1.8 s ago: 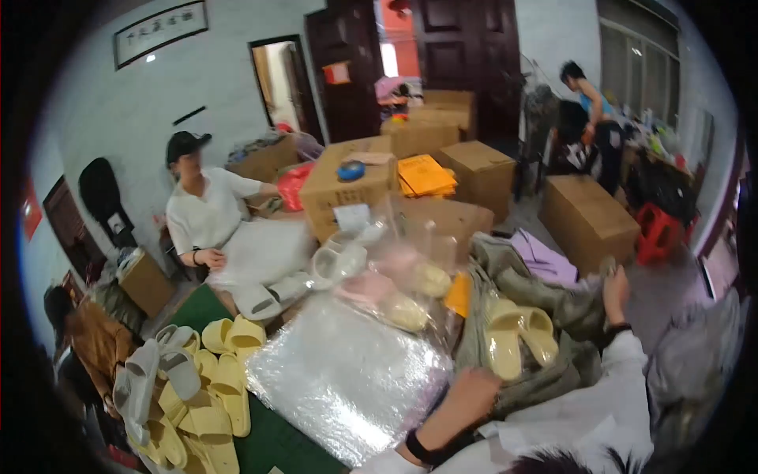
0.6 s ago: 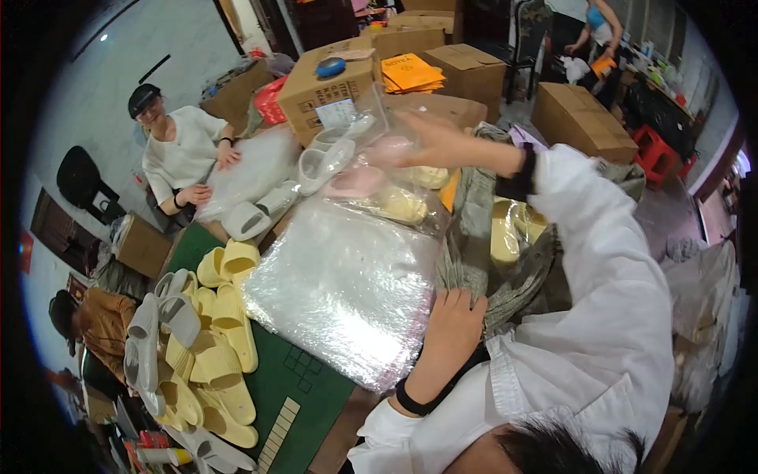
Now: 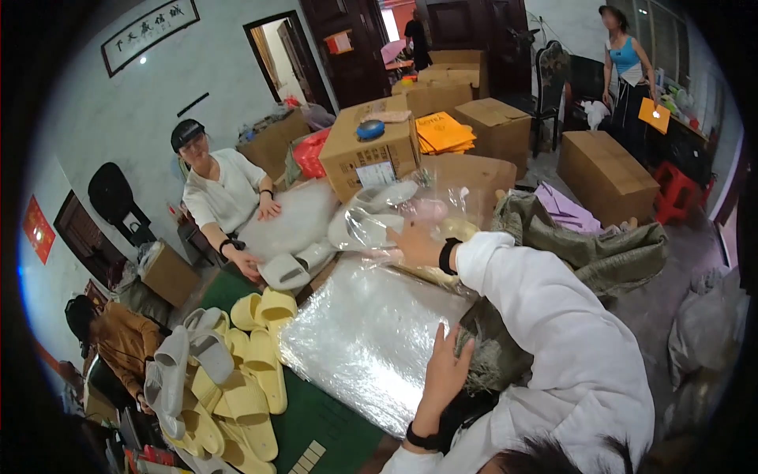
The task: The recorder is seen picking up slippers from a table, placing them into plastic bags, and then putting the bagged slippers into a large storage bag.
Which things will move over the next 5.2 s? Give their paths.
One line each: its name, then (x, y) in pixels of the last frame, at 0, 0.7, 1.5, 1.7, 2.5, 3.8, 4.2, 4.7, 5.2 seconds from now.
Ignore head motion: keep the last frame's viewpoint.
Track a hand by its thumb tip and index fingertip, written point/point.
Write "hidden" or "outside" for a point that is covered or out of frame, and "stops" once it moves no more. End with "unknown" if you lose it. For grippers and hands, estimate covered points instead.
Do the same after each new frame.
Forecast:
large green woven sack: (539, 278) (547, 308) (539, 305) (545, 302) (546, 296) (533, 304) (529, 313) (532, 286) (519, 322)
bagged grey and pink slippers: (385, 219) (433, 178) (572, 272) (554, 274) (540, 270) (546, 285) (538, 281) stops
bagged pair of yellow slippers: (450, 243) (450, 243) (450, 243) (450, 243) (450, 243) (450, 243) (427, 241) (424, 237) (433, 189)
left hand: (475, 344)/(462, 327) (498, 360)/(496, 342) (505, 331)/(469, 274) (501, 330)/(467, 271) (504, 328)/(470, 280) (493, 328)/(454, 288) (511, 347)/(482, 308) (498, 351)/(473, 318) (479, 335)/(447, 305)
right hand: (408, 251)/(390, 227) (507, 187)/(510, 147) (605, 290)/(600, 267) (575, 306)/(565, 293) (559, 313)/(546, 298) (591, 321)/(579, 305) (440, 242)/(435, 216) (432, 246)/(430, 240) (495, 154)/(486, 158)

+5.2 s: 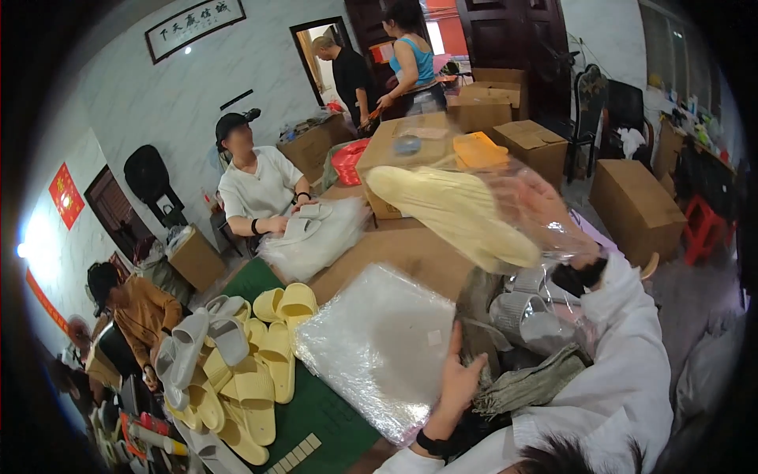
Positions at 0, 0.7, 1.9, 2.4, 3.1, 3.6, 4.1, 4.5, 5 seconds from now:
large green woven sack: (527, 350) (543, 315) (533, 329) (544, 326) (572, 320) (557, 302) stops
bagged pair of yellow slippers: (456, 213) (528, 326) (542, 341) hidden hidden hidden hidden hidden hidden
stack of clear plastic bags: (377, 346) (377, 346) (377, 346) (377, 346) (377, 346) (377, 346) (395, 344) (387, 354) (389, 350)
left hand: (486, 357)/(460, 325) (485, 341)/(460, 305) (451, 317)/(431, 289) (455, 317)/(431, 289) (499, 336)/(473, 299) (430, 372)/(417, 352) (418, 408)/(403, 388) (414, 411)/(398, 391) (449, 388)/(410, 357)
right hand: (518, 184)/(509, 187) (532, 354)/(519, 338) (569, 384)/(565, 381) (607, 364)/(617, 350) (530, 392)/(516, 380) (362, 376)/(348, 363) (496, 332)/(492, 317) (440, 339)/(433, 324) (313, 365)/(302, 359)

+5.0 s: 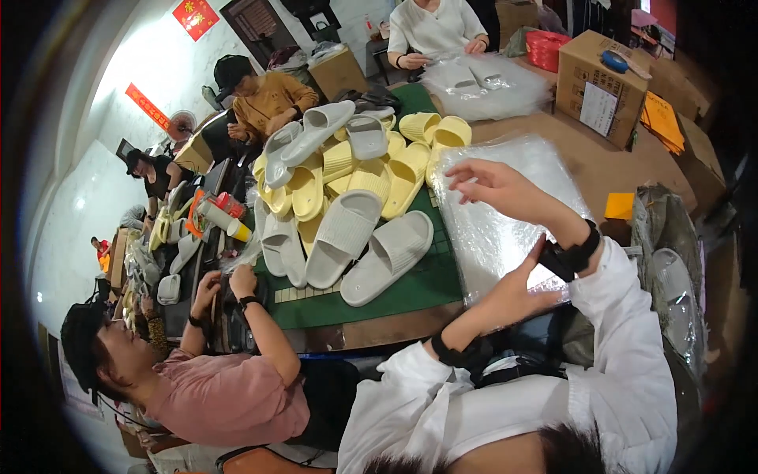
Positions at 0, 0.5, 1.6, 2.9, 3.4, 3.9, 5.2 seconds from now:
light grey slipper: (342, 237) (342, 237) (342, 237) (342, 237) (342, 237) (339, 243) (369, 166)
left hand: (556, 294)/(541, 240) (546, 249)/(539, 223) (421, 251)/(399, 221) (376, 246)/(329, 240) (382, 246)/(338, 229) (360, 241)/(318, 253) (360, 237)/(367, 215)
right hand: (463, 188)/(452, 178) (445, 177)/(431, 155) (503, 283)/(492, 254) (500, 292)/(489, 257) (505, 286)/(494, 251) (509, 290)/(497, 252) (493, 291)/(486, 244)

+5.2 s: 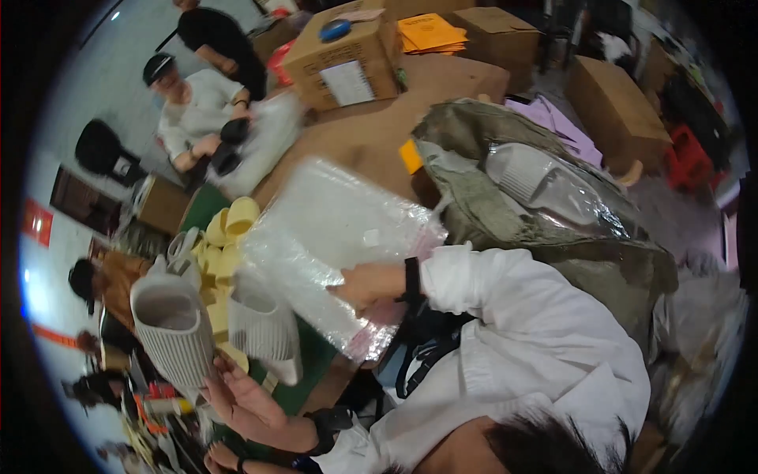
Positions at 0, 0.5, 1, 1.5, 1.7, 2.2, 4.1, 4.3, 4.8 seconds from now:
light grey slipper: (174, 334) (212, 253) (263, 259) (323, 254) (332, 249) (335, 256) (405, 326) (402, 321) (376, 295)
light grey slipper: (263, 326) (378, 273) (367, 239) (382, 204) (383, 205) (378, 212) (345, 302) (341, 296) (372, 229)
single clear plastic bag: hidden hidden hidden hidden hidden (350, 252) (332, 239) (331, 238) (331, 244)
left hand: (210, 381)/(205, 361) (237, 310)/(231, 289) (284, 261)/(288, 250) (326, 244)/(319, 233) (355, 266)/(338, 254) (370, 297)/(351, 288) (288, 300)/(287, 300) (281, 302)/(277, 297) (295, 299)/(289, 285)
right hand: (362, 318)/(326, 288) (390, 354)/(333, 340) (334, 263)/(305, 265) (372, 218)/(364, 227) (365, 230)/(362, 241) (355, 247)/(369, 244) (404, 310)/(379, 317) (394, 309)/(374, 313) (363, 293)/(370, 270)

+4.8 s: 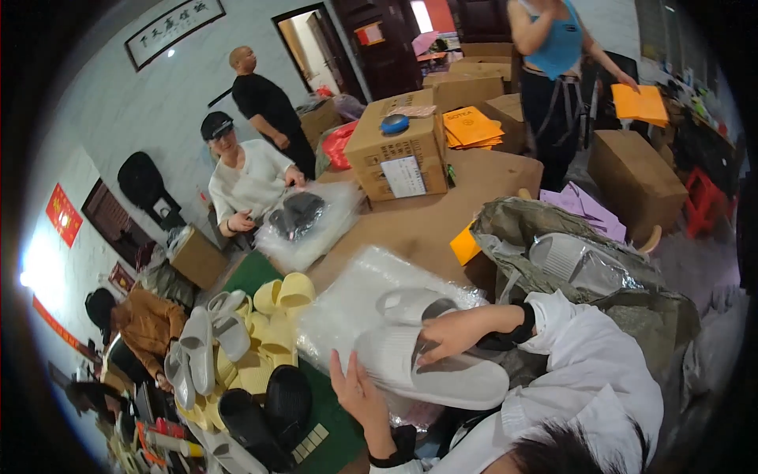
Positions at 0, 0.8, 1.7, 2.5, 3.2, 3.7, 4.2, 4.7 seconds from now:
large green woven sack: (586, 278) (586, 278) (586, 278) (586, 278) (586, 278) (567, 317) (549, 300) (551, 304)
light grey slipper: (429, 370) (372, 306) (343, 303) (403, 240) stops
light grey slipper: (426, 310) (406, 257) (367, 272) (422, 216) stops
single clear plastic bag: (385, 322) (385, 290) (353, 289) (415, 231) stops
left hand: (356, 369)/(351, 356) (448, 375)/(455, 357) (386, 360)/(371, 340) (417, 384)/(413, 375) (423, 393)/(420, 373) (418, 387)/(422, 376) (410, 387)/(413, 385) (477, 342)/(481, 350)
right hand: (425, 366)/(427, 347) (387, 312)/(390, 293) (401, 285)/(384, 272) (416, 361)/(409, 344) (435, 376)/(422, 355) (554, 339)/(559, 328) (557, 301)/(561, 292) (550, 306)/(554, 294)

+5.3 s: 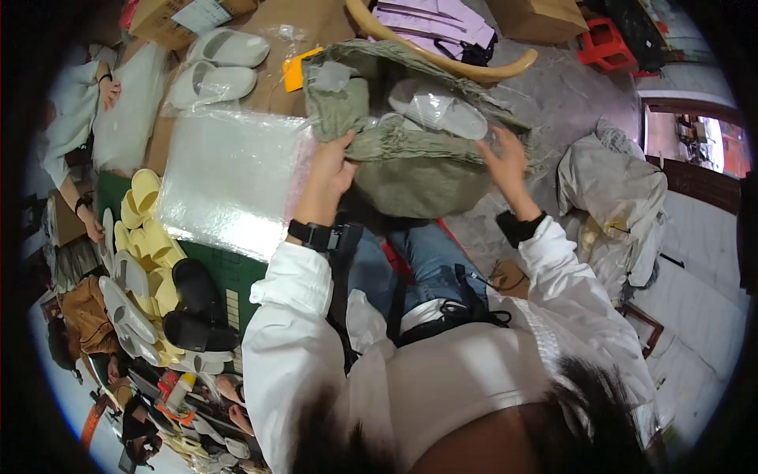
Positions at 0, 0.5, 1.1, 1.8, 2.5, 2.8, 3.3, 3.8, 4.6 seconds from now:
large green woven sack: (415, 136) (430, 138) (451, 149) (449, 155) (441, 145) (430, 141) (440, 154) (432, 156) (433, 152)
red plastic stool: (400, 261) hidden hidden (488, 327) (503, 335) stops
left hand: (353, 129)/(353, 122) (365, 145)/(367, 134) (471, 161)/(454, 141) (497, 318)/(485, 318) (543, 276)/(535, 278) (553, 279)/(547, 281) (507, 320)/(504, 317) (472, 324)/(470, 320) (466, 312)/(465, 306)
right hand: (480, 149)/(498, 133) (513, 154)/(506, 159) (477, 188)/(461, 176) (434, 89)/(422, 91) (413, 80)/(404, 85) (405, 76)/(394, 77) (434, 85)/(423, 85) (463, 95)/(460, 93) (472, 103)/(470, 97)

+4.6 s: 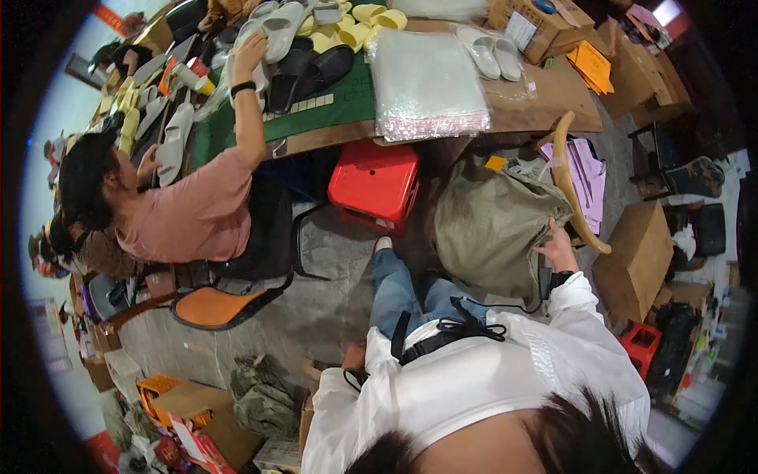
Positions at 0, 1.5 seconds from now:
large green woven sack: (497, 225) (515, 189)
left hand: (370, 341)/(373, 339) (426, 168)/(422, 182)
right hand: (553, 218)/(552, 223) (467, 200)/(468, 189)

